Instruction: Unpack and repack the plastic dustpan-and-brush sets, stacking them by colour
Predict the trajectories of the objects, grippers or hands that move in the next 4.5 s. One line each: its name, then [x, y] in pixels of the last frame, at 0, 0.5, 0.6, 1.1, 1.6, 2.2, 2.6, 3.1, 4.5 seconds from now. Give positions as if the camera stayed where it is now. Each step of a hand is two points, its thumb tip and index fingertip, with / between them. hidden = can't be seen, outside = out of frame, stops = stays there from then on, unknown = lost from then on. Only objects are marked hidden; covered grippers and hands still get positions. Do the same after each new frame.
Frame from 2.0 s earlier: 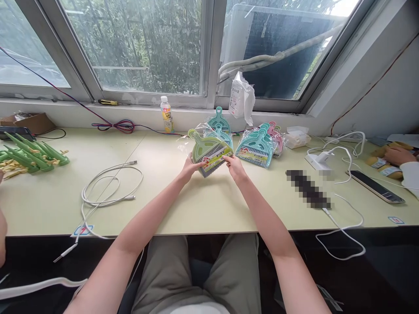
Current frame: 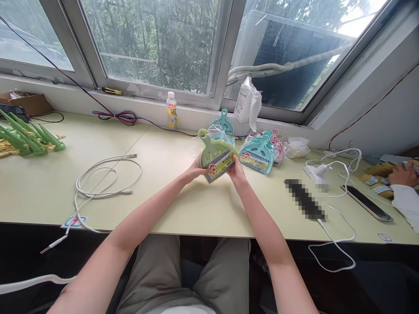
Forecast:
green dustpan-and-brush set in clear wrapper: [217, 157] [212, 152] [212, 153] [214, 152] [216, 152] [213, 152] [215, 152] [212, 150] [218, 147]
left hand: [213, 172]/[211, 152] [210, 165]/[207, 150] [211, 165]/[208, 150] [210, 161]/[208, 151] [210, 160]/[211, 158] [212, 162]/[209, 156] [211, 165]/[211, 155] [208, 162]/[209, 153] [218, 165]/[219, 158]
right hand: [232, 155]/[229, 157] [217, 162]/[221, 156] [216, 162]/[221, 157] [219, 162]/[224, 157] [220, 160]/[226, 155] [218, 161]/[222, 157] [231, 154]/[231, 155] [224, 155]/[226, 152] [223, 158]/[230, 150]

